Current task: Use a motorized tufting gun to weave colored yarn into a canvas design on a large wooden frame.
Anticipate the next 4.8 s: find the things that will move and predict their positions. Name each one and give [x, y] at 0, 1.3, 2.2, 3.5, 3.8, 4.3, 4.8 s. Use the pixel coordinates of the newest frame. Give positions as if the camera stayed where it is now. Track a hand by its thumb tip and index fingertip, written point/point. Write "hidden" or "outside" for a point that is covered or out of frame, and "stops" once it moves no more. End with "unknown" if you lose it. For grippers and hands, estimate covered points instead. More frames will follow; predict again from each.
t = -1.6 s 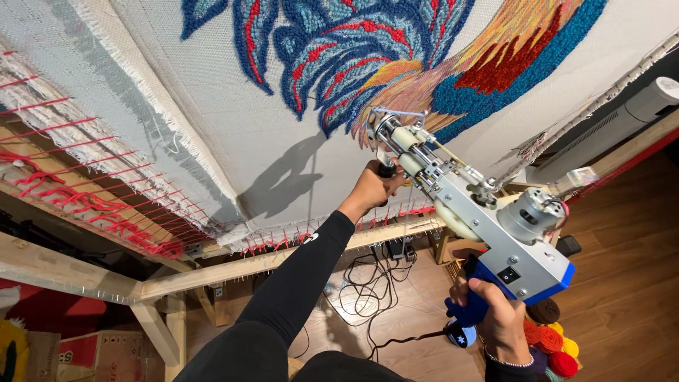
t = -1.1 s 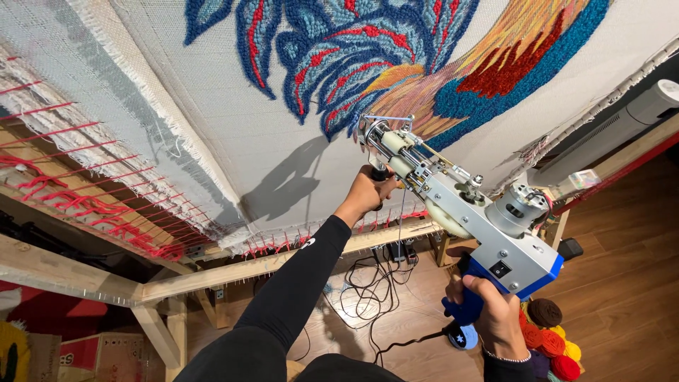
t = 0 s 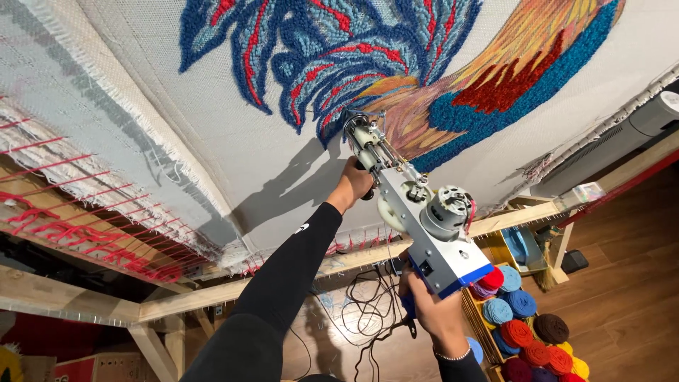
silver and blue tufting gun: [416, 212] [422, 204] [428, 201] [441, 199] [444, 195] [479, 216] [521, 243]
left hand: [372, 175]/[369, 165] [374, 164]/[370, 158] [367, 162]/[362, 159] [381, 155]/[374, 152] [381, 152]/[368, 155] [409, 176]/[411, 170] [435, 192]/[437, 187]
right hand: [410, 274]/[407, 262] [413, 264]/[409, 249] [415, 260]/[403, 247] [427, 251]/[413, 240] [429, 249]/[417, 240] [475, 286]/[444, 262] [529, 325]/[489, 291]

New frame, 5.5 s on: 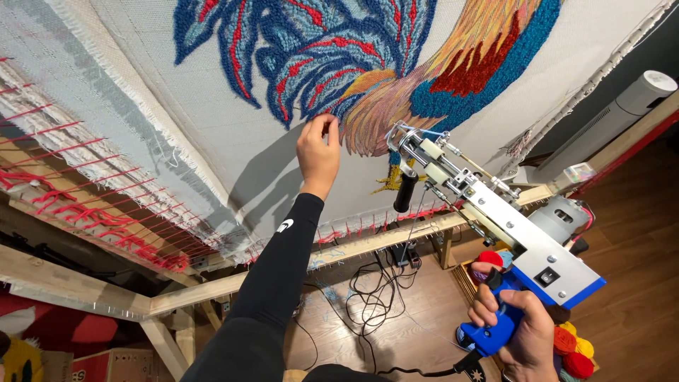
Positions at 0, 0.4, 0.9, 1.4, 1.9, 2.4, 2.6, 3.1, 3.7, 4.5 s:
silver and blue tufting gun: [502, 221] [492, 219] [465, 212] [459, 206] [455, 203] [421, 198] [407, 196] [401, 189] stops
left hand: [336, 121]/[333, 119] [356, 162]/[352, 158] [388, 181]/[386, 187] [390, 182]/[385, 190] [389, 181]/[382, 189] [375, 167]/[369, 171] [363, 166]/[360, 164] [360, 157]/[350, 165] [360, 159]/[354, 158] [358, 158]/[352, 157]
right hand: [508, 293]/[476, 266] [497, 291]/[468, 263] [467, 275]/[443, 248] [461, 267]/[439, 241] [457, 263]/[435, 238] [420, 254]/[416, 244] [403, 249]/[400, 236] [391, 239]/[384, 227] [398, 240]/[392, 226] [396, 242]/[393, 230]

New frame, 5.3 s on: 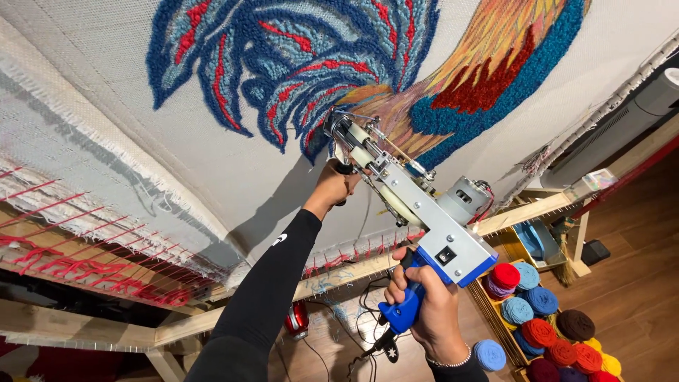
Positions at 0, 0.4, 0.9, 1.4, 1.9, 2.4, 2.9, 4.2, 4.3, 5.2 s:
silver and blue tufting gun: [419, 207] [424, 202] [445, 207] [490, 218] [521, 226] [486, 228] [480, 225] [420, 215] [428, 214] [507, 236]
left hand: [369, 174]/[355, 179] [366, 169]/[355, 174] [382, 178]/[378, 165] [410, 189]/[406, 186] [431, 186]/[434, 183] [406, 202]/[403, 202] [405, 202]/[400, 208] [373, 173]/[361, 186] [373, 172]/[360, 180] [419, 196]/[418, 197]
right hand: [412, 270]/[399, 256] [417, 267]/[403, 257] [443, 275]/[419, 254] [505, 302]/[467, 272] [536, 314]/[494, 280] [496, 305]/[465, 273] [490, 300]/[459, 268] [413, 279]/[406, 266] [416, 277]/[408, 264] [517, 322]/[483, 289]

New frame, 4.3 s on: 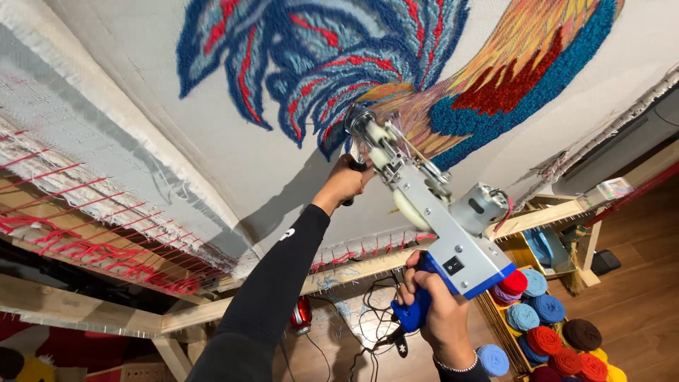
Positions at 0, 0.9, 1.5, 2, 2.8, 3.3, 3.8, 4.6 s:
silver and blue tufting gun: [433, 214] [511, 239] [458, 239] [304, 211] [252, 230] [259, 228] [284, 229] [366, 213]
light blue yarn strand: [432, 265] [432, 265] [411, 302] [430, 280] [376, 65] [383, 167] [351, 259] [351, 259]
left hand: [380, 170]/[366, 178] [425, 196]/[423, 197] [380, 230]/[375, 233] [252, 233]/[255, 238] [226, 262]/[228, 254] [226, 258]/[231, 262] [241, 252]/[240, 253] [295, 229]/[290, 225]
right hand: [419, 276]/[412, 262] [518, 324]/[485, 290] [487, 289]/[451, 267] [471, 297]/[475, 298] outside [380, 150]/[381, 158] [392, 194]/[388, 191] [421, 256]/[399, 245]

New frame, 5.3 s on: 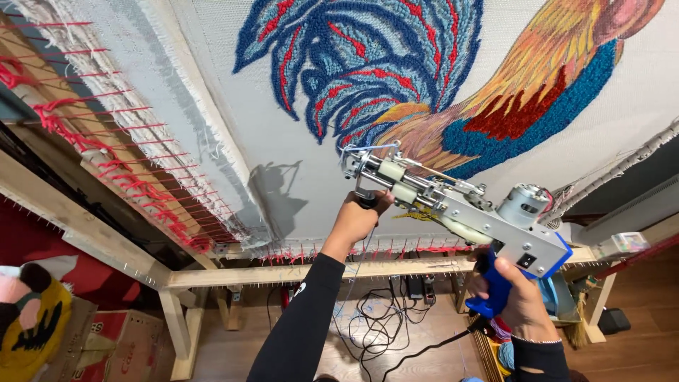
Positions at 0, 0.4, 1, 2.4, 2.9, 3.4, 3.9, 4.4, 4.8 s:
silver and blue tufting gun: [474, 221] [478, 230] [464, 252] [442, 240] [438, 237] [402, 225] [402, 226] [394, 223] [395, 222]
left hand: [392, 198]/[389, 203] [403, 202]/[399, 203] [391, 216]/[389, 221] [378, 211]/[384, 211] [383, 205]/[383, 206] [375, 187]/[368, 198] [366, 189]/[358, 191] stops
right hand: [499, 262]/[481, 256] [496, 278]/[475, 273] [470, 293]/[458, 287] [444, 273]/[433, 269] [436, 268]/[429, 269] [383, 260]/[391, 258] [381, 255]/[383, 262] [374, 257]/[380, 255] [375, 260]/[381, 259]

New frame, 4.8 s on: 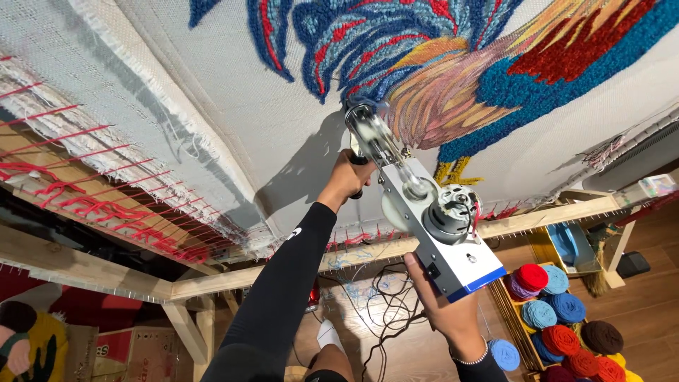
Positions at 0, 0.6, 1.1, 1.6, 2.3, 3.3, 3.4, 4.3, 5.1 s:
silver and blue tufting gun: [420, 207] [423, 212] [473, 234] [496, 245] [487, 238] [434, 210] [434, 210] [443, 214] [499, 234]
left hand: [374, 161]/[367, 171] [377, 161]/[369, 172] [401, 191]/[392, 191] [416, 199]/[414, 199] [413, 203]/[408, 207] [386, 167]/[385, 170] [386, 167]/[384, 170] [386, 166]/[377, 162] [414, 187]/[415, 190]
right hand: [409, 264]/[415, 262] [412, 261]/[414, 275] [473, 292]/[469, 291] [499, 306]/[484, 289] [490, 295]/[476, 283] [426, 266]/[433, 256] [427, 267]/[433, 254] [434, 265]/[438, 272] [504, 299]/[493, 294]

